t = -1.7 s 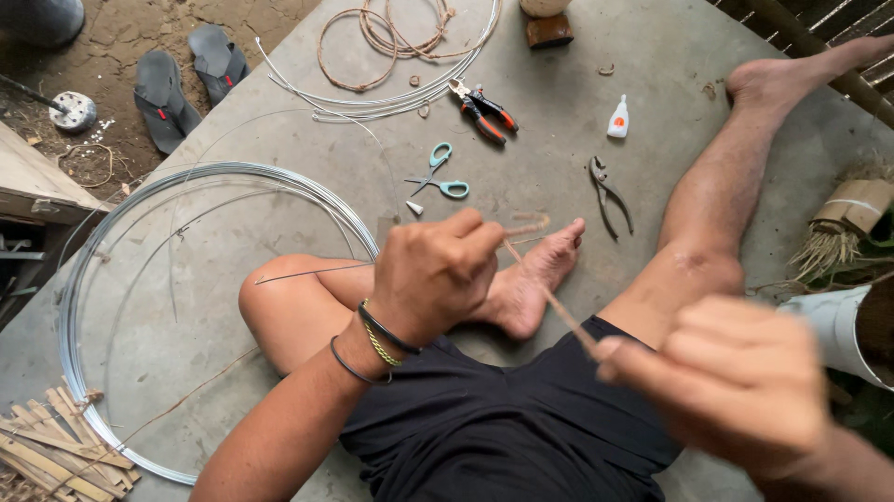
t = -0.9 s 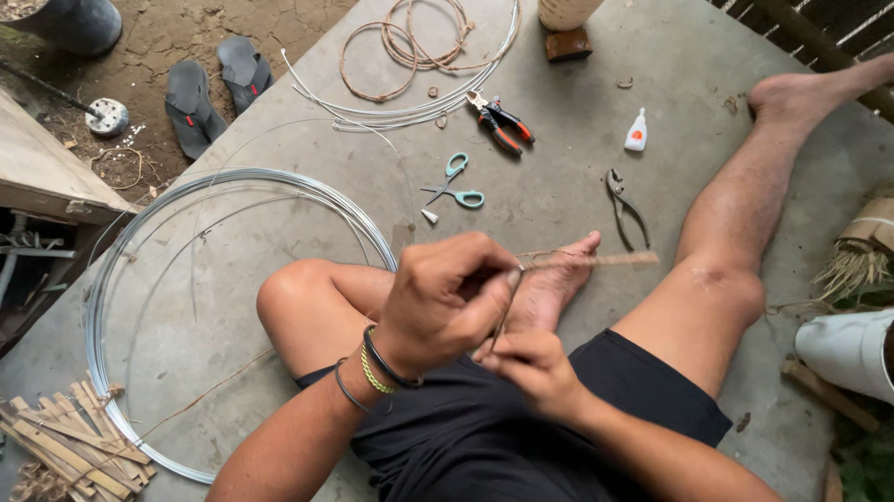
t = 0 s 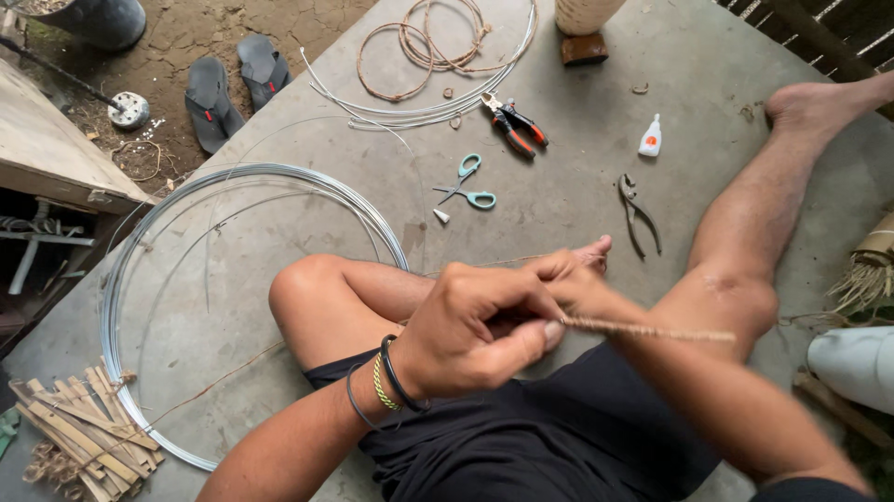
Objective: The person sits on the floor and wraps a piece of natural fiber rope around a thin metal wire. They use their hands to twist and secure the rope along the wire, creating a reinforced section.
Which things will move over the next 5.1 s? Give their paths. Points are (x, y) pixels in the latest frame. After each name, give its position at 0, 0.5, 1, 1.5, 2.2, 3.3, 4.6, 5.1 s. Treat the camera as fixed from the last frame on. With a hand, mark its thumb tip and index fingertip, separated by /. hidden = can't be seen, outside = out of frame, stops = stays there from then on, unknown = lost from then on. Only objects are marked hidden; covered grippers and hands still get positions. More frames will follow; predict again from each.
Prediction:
thin metal wire: (559, 321) (501, 232) (572, 358) (499, 241) (524, 322) (510, 294) (542, 349) (506, 251)
brown fiber rope: (594, 325) (517, 296) (587, 285) (504, 270) (588, 265) (581, 293) (580, 286) (497, 291)
left hand: (547, 328)/(548, 324) (489, 238)/(488, 236) (554, 367)/(561, 357) (492, 249)/(490, 243) (514, 332)/(520, 322) (502, 303)/(500, 291) (533, 353)/(537, 344) (488, 261)/(499, 254)
right hand: (523, 293)/(514, 295) (562, 432)/(545, 402) (618, 149)/(627, 138) (502, 326)/(488, 314) (686, 169)/(681, 164) (670, 273)/(662, 258) (635, 196)/(632, 189) (485, 357)/(477, 353)

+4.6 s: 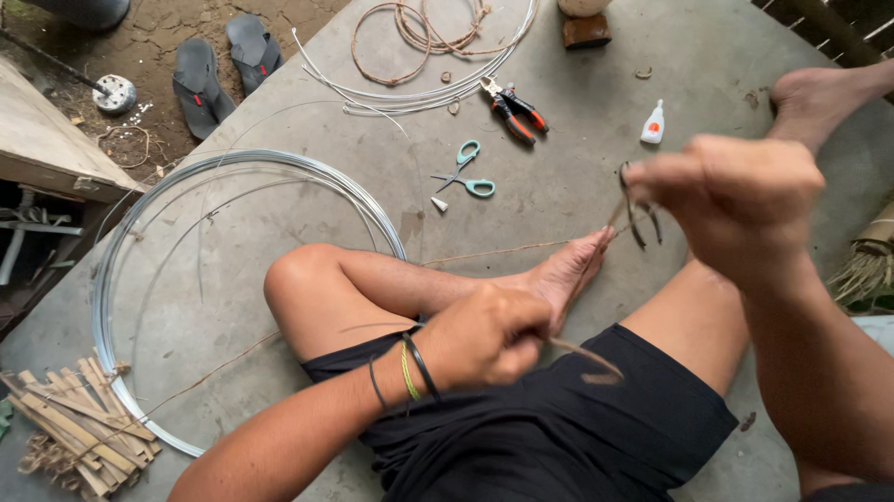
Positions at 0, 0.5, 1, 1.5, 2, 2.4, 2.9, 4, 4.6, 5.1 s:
thin metal wire: (545, 339) (508, 240) (473, 282) (490, 243) (495, 222) (495, 181) (453, 179) (507, 213) (505, 231) (507, 234)
brown fiber rope: (584, 276) (497, 280) (489, 316) (498, 292) (537, 273) (509, 244) (492, 245) (536, 193) (534, 210) (535, 213)
left hand: (535, 344)/(539, 335) (490, 250)/(501, 243) (468, 294)/(471, 288) (470, 262)/(483, 243) (468, 240)/(492, 218) (469, 201)/(488, 177) (435, 212)/(461, 170) (501, 230)/(506, 210) (500, 244)/(508, 228) (503, 247)/(510, 228)
right hand: (642, 183)/(639, 176) (485, 346)/(476, 343) (515, 409)/(516, 396) (522, 408)/(500, 382) (623, 382)/(614, 354) (534, 383)/(520, 358) (558, 383)/(534, 355) (651, 216)/(647, 177) (584, 197)/(585, 168) (553, 277)/(563, 246)

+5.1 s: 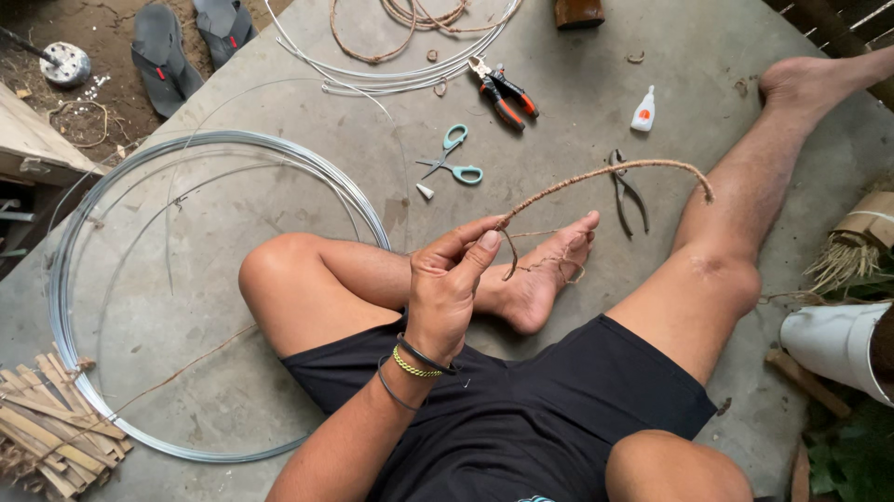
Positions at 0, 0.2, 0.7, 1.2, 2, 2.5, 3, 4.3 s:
thin metal wire: (497, 226) (493, 219) (519, 230) (541, 238) (545, 239) (531, 238) (526, 236) (511, 188)
brown fiber rope: (527, 204) (523, 193) (544, 204) (561, 209) (547, 213) (529, 208) (527, 210) (523, 175)
left hand: (494, 239)/(501, 219) (486, 234)/(497, 215) (506, 245)/(518, 218) (523, 268)/(528, 234) (550, 259)/(552, 227) (530, 259)/(540, 227) (522, 246)/(531, 227) (506, 176)/(510, 191)
right hand: (546, 273)/(558, 241) (526, 320)/(539, 286) (517, 247)/(533, 228) (540, 232)/(543, 240) (547, 250)/(546, 255) (539, 245)/(536, 252) (535, 281)/(540, 263) (526, 183)/(514, 154)

